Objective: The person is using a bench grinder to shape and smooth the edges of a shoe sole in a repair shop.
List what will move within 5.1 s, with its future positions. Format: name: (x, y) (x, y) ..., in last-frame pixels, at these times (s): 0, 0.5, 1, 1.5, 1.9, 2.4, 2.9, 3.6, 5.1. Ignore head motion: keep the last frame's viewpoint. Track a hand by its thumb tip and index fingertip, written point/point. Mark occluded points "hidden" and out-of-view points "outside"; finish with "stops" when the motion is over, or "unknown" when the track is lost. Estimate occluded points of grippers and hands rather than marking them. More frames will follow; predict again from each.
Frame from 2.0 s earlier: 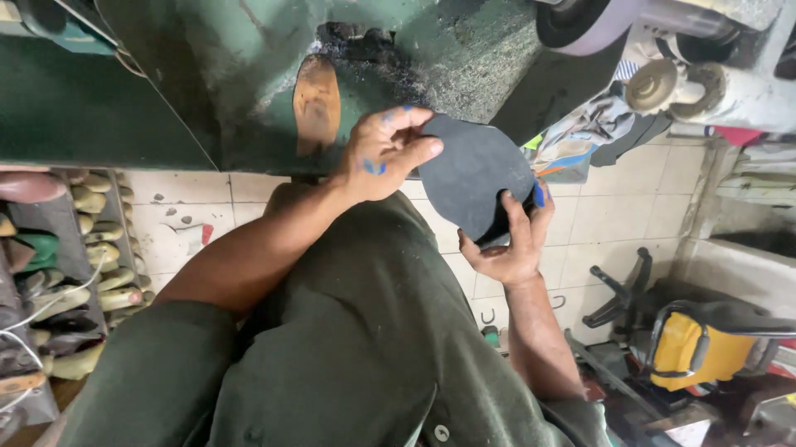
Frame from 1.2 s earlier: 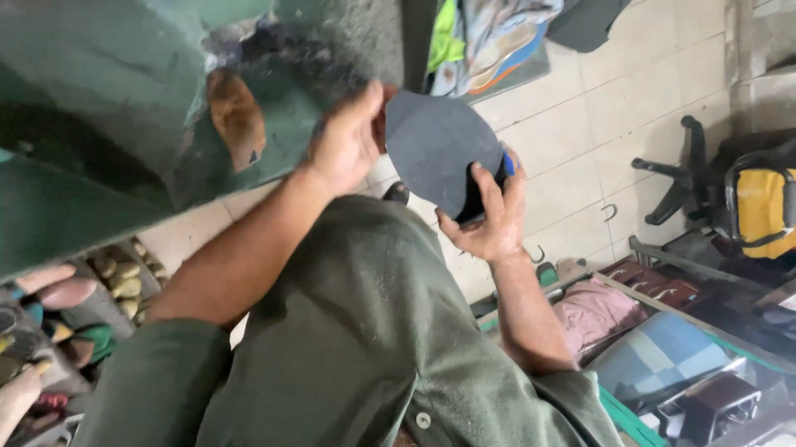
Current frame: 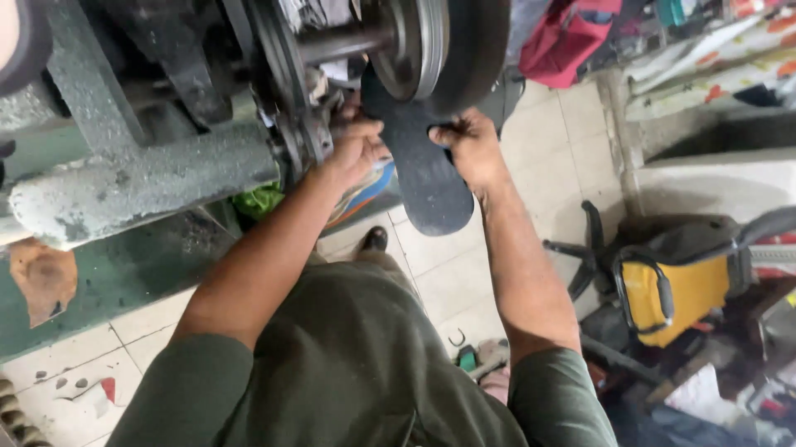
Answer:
black rubber shoe sole: (420, 147) (476, 143) (463, 151) (439, 148) (485, 156) (464, 126) (452, 122) (463, 116) (458, 158)
left hand: (390, 121)/(379, 86) (449, 152)/(435, 97) (436, 171)/(410, 130) (391, 137)/(378, 119) (460, 177)/(427, 119) (433, 119)/(412, 80) (434, 122)/(411, 81) (437, 142)/(434, 107) (416, 143)/(408, 111)
right hand: (432, 136)/(439, 100) (497, 148)/(505, 108) (483, 156)/(485, 106) (458, 144)/(442, 98) (515, 184)/(501, 119) (494, 158)/(492, 105) (477, 143)/(469, 90) (486, 132)/(470, 83) (503, 177)/(493, 135)

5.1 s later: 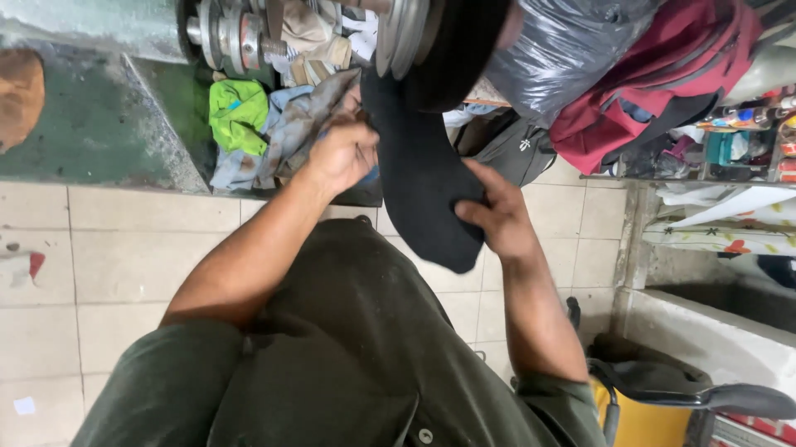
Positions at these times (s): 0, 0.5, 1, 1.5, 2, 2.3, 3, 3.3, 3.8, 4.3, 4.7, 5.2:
black rubber shoe sole: (418, 168) (444, 206) (438, 131) (431, 164) (450, 186) (435, 146) (425, 193) (423, 203) (403, 162) (446, 172) (400, 130) (404, 162)
left hand: (378, 132)/(385, 98) (408, 181)/(407, 112) (415, 129)/(431, 100) (397, 87)/(364, 59) (381, 104)/(460, 104) (393, 96)/(445, 85) (397, 169)/(397, 95) (393, 192)/(389, 120) (383, 169)/(379, 101) (424, 150)/(429, 93) (369, 119)/(352, 72) (392, 170)/(390, 132)
right hand: (457, 208)/(463, 161) (473, 260)/(482, 217) (453, 157)/(464, 120) (452, 195)/(457, 152) (468, 221)/(477, 180) (451, 174)/(460, 140) (458, 241)/(465, 199) (460, 255)/(462, 214) (446, 204)/(450, 160) (460, 213)/(471, 175) (415, 139)/(417, 110) (463, 190)/(464, 142)

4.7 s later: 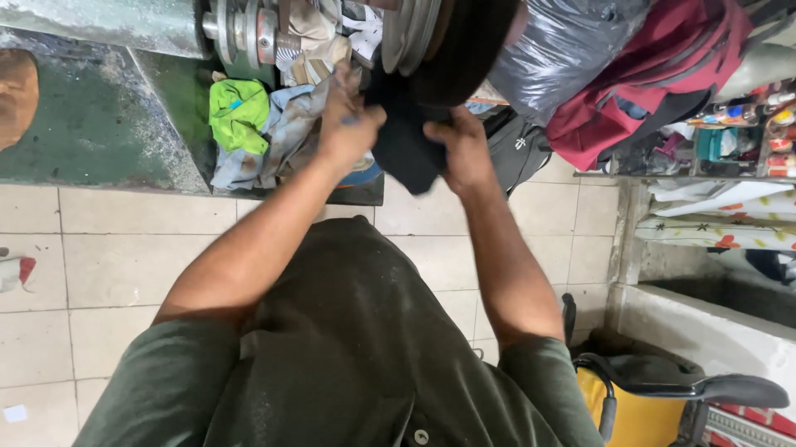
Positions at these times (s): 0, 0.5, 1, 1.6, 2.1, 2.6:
black rubber shoe sole: (405, 124) (408, 157) (403, 132) (231, 223) outside outside
left hand: (374, 114)/(357, 67) (396, 165)/(393, 127) (390, 130)/(384, 93) (227, 253)/(212, 233) outside outside
right hand: (421, 133)/(422, 105) (469, 184)/(469, 136) (426, 145)/(437, 98) (281, 249)/(272, 203) (26, 284)/outside outside

